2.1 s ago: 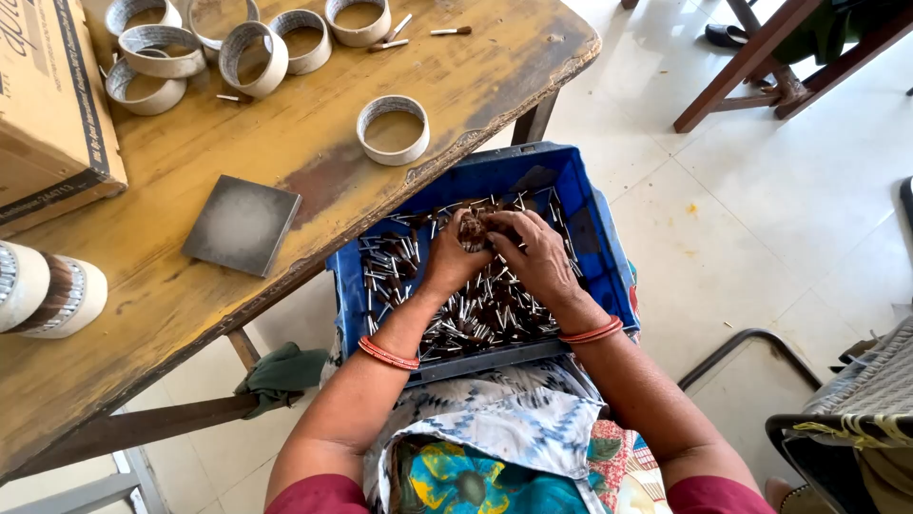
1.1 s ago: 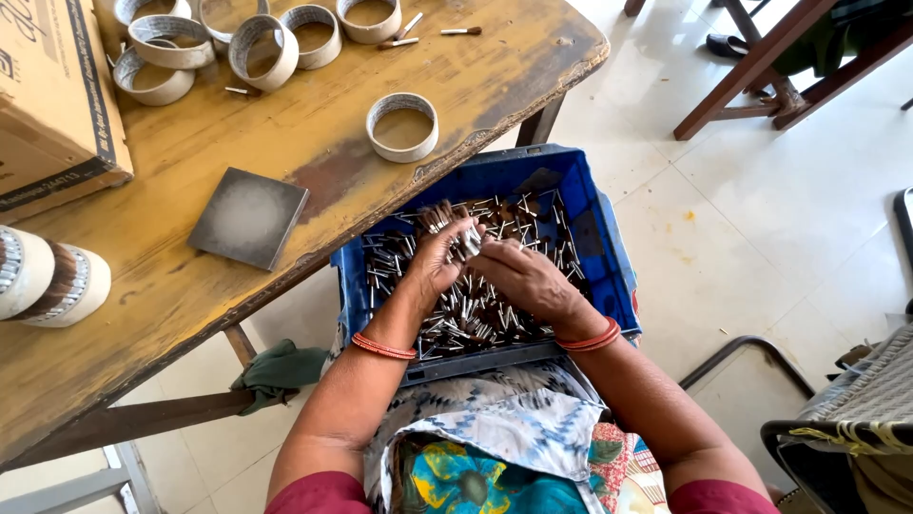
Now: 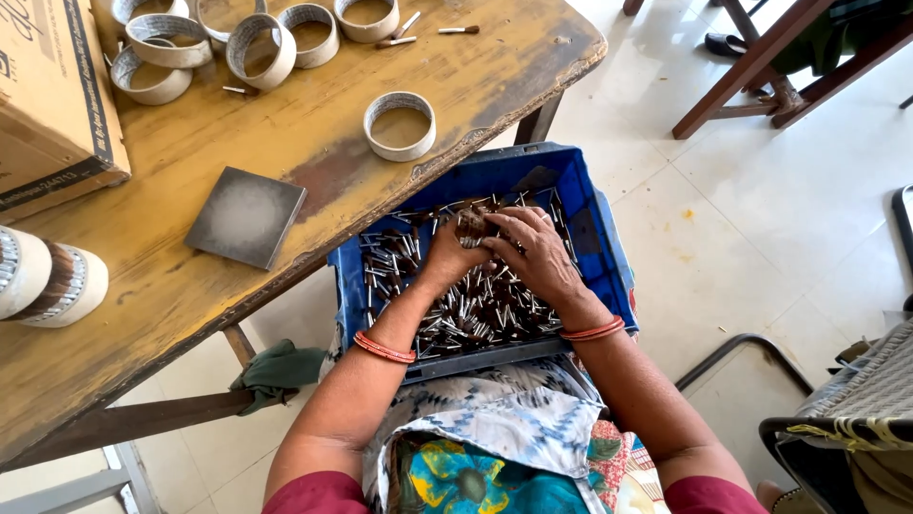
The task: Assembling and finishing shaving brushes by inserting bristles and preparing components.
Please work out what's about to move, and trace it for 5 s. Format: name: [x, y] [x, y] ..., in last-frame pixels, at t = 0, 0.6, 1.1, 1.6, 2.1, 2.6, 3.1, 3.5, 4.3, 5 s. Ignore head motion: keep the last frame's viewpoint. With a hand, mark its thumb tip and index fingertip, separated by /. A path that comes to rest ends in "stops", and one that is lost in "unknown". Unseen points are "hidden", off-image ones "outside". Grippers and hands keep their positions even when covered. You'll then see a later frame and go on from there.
bundle of brown brush heads with metal ferrules: [472, 227] [459, 222] [451, 222] [456, 220] [475, 257] [463, 233] [491, 242] [503, 260] [455, 245] [469, 255]
left hand: [492, 251]/[488, 221] [481, 239]/[477, 222] [470, 221]/[477, 219] [480, 226]/[485, 218] [495, 261]/[499, 233] [470, 226]/[476, 218] [502, 265]/[497, 233] [517, 287]/[499, 210] [468, 238]/[468, 231] [482, 270]/[467, 226]
right hand: [488, 245]/[489, 213] [484, 254]/[490, 239] [478, 271]/[459, 257] [475, 266]/[474, 246] [467, 288]/[462, 215] [474, 273]/[465, 267] [508, 240]/[509, 211] [504, 242]/[503, 238] [487, 252]/[483, 242] [484, 257]/[480, 243]

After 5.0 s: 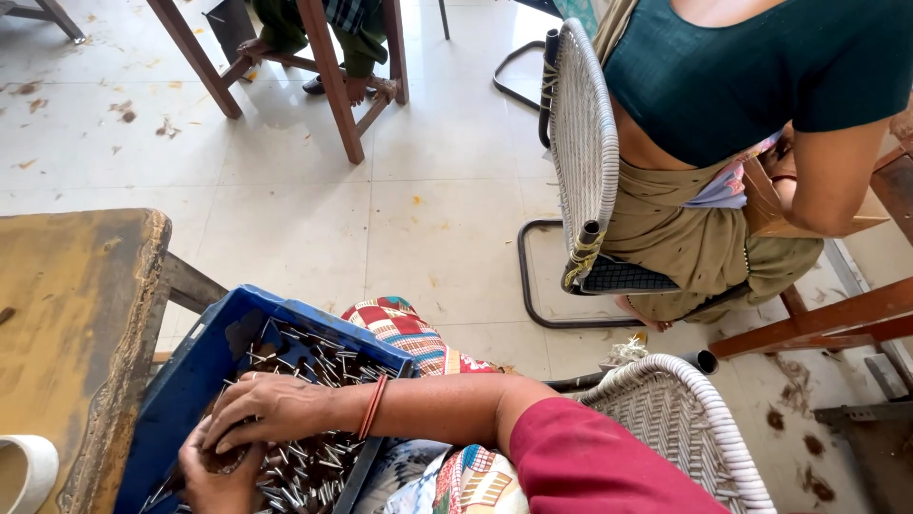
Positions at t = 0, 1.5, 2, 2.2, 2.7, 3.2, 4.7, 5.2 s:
bundle of brown brush heads with metal ferrules: [225, 448] [241, 462] [244, 441] [243, 442] [261, 431] [246, 430] [226, 445] [195, 443]
left hand: [263, 435]/[213, 416] [261, 444]/[235, 422] [286, 431]/[210, 407] [289, 431]/[196, 407] [305, 432]/[215, 394] [292, 430]/[199, 399] [213, 429]/[227, 415] [255, 422]/[229, 410]
right hand: [223, 450]/[209, 442] [266, 480]/[196, 455] [233, 426]/[226, 417] [231, 435]/[221, 429] [238, 418]/[235, 413] [232, 416]/[232, 413] [245, 424]/[229, 419] [225, 443]/[208, 438]

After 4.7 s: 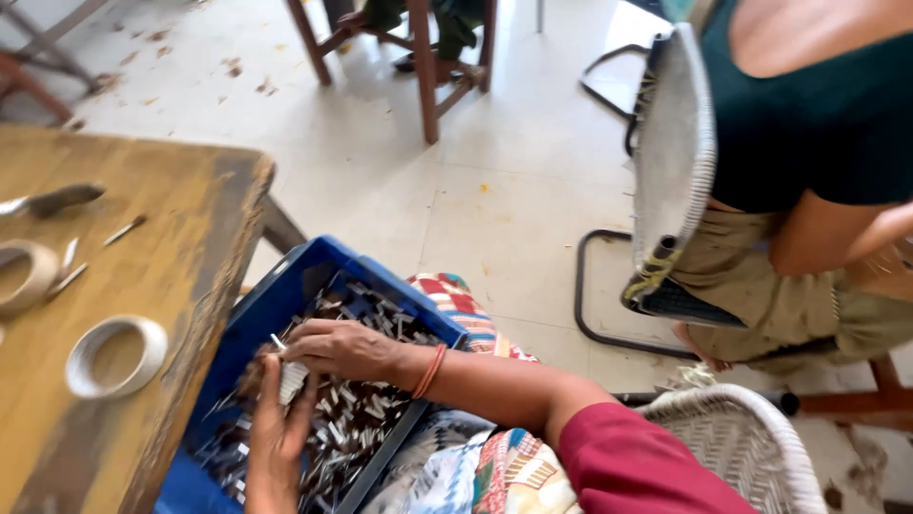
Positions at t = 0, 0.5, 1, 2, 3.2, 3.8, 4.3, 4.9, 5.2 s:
bundle of brown brush heads with metal ferrules: [278, 378] [272, 356] [285, 349] [296, 366] [296, 347] [298, 348] [277, 355] [297, 363] [303, 348]
left hand: [268, 362]/[281, 353] [305, 364]/[284, 348] [298, 358]/[278, 344] [313, 369]/[302, 341] [281, 343]/[248, 329] [295, 338]/[292, 326] [256, 340]/[257, 331] [302, 351]/[307, 334] [285, 356]/[257, 337]
right hand: [299, 362]/[287, 354] [280, 375]/[268, 366] [278, 372]/[258, 354] [289, 410]/[233, 370] [264, 331]/[247, 304] [276, 317]/[274, 321] [267, 336]/[251, 328] [285, 379]/[226, 348] [279, 367]/[240, 321]

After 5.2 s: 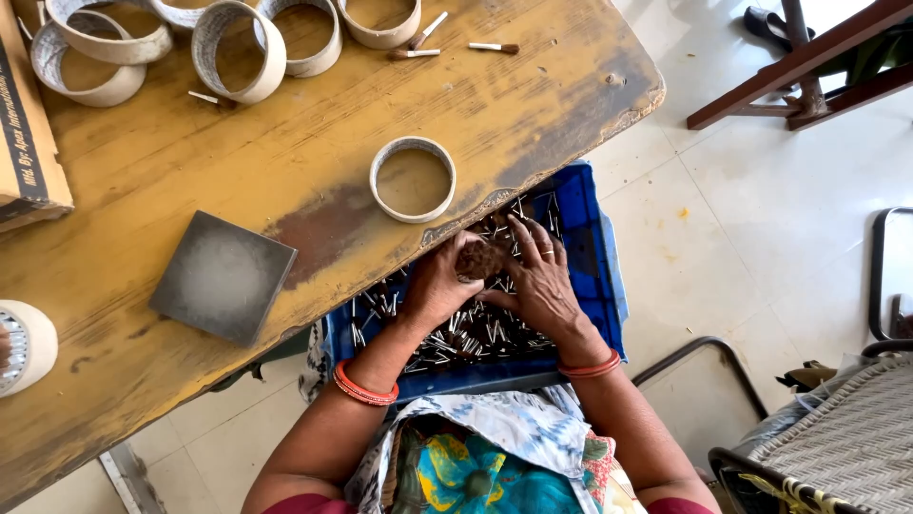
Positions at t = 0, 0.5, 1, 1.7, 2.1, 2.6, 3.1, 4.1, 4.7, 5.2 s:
bundle of brown brush heads with metal ferrules: [478, 260] [498, 287] [381, 185] [387, 167] stops
bundle of brown brush heads with metal ferrules: hidden hidden hidden hidden hidden hidden [488, 269] [477, 262] [469, 273] [490, 273]
left hand: [478, 276]/[474, 239] [515, 326]/[476, 213] [497, 336]/[509, 316] [473, 300]/[474, 281] [449, 248]/[416, 210] [437, 292]/[430, 252] [482, 289]/[476, 271] [492, 278]/[488, 276] [492, 299]/[489, 275] [494, 299]/[493, 263]
right hand: [478, 296]/[495, 239] [503, 265]/[503, 262] [346, 186]/[358, 165] [544, 294]/[544, 256] [472, 301]/[466, 261] [470, 349]/[467, 262] [491, 295]/[499, 270] [519, 266]/[518, 255] [500, 283]/[494, 271] [499, 298]/[504, 249]

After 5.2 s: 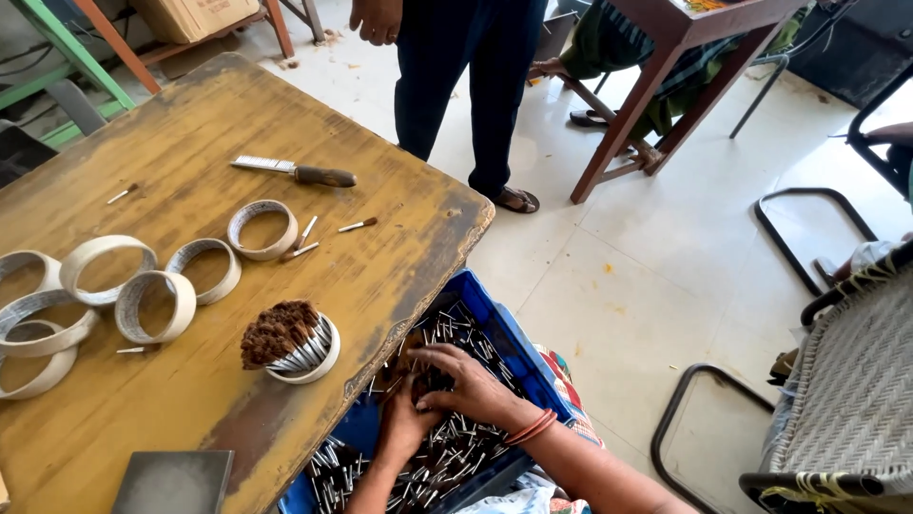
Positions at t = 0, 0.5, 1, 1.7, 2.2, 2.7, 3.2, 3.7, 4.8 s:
bundle of brown brush heads with metal ferrules: [418, 383] [410, 394] [400, 383] [396, 389] [396, 384] [402, 391] [405, 405] [410, 397] [401, 401]
left hand: [439, 403]/[425, 372] [401, 370]/[424, 370] [432, 397]/[431, 389] [428, 404]/[405, 375] [421, 382]/[409, 363] [414, 376]/[418, 369] [402, 376]/[407, 366] [394, 369]/[411, 367] [414, 385]/[417, 371]
right hand: [424, 401]/[410, 357] [416, 421]/[407, 401] [423, 407]/[406, 401] [412, 398]/[402, 389] [412, 390]/[406, 374] [424, 388]/[408, 379] [407, 431]/[388, 365] [422, 412]/[409, 389] [399, 430]/[381, 380]

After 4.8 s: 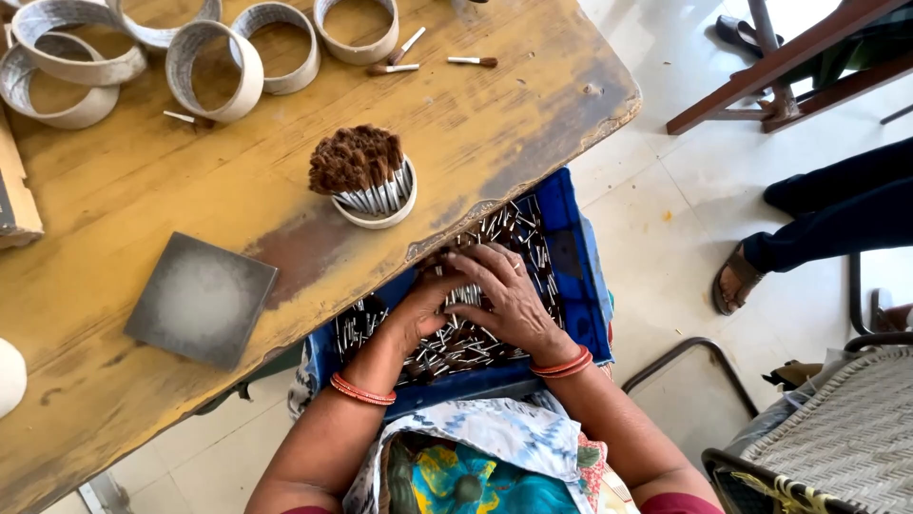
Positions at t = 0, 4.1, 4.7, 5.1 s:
bundle of brown brush heads with metal ferrules: [456, 283] [444, 263] [451, 267] [471, 255]
left hand: [470, 272]/[474, 259] [451, 285]/[448, 254] [453, 290]/[453, 269] [480, 284]/[475, 264]
right hand: [452, 311]/[454, 257] [474, 297]/[469, 285] [483, 317]/[473, 292] [491, 299]/[485, 284]

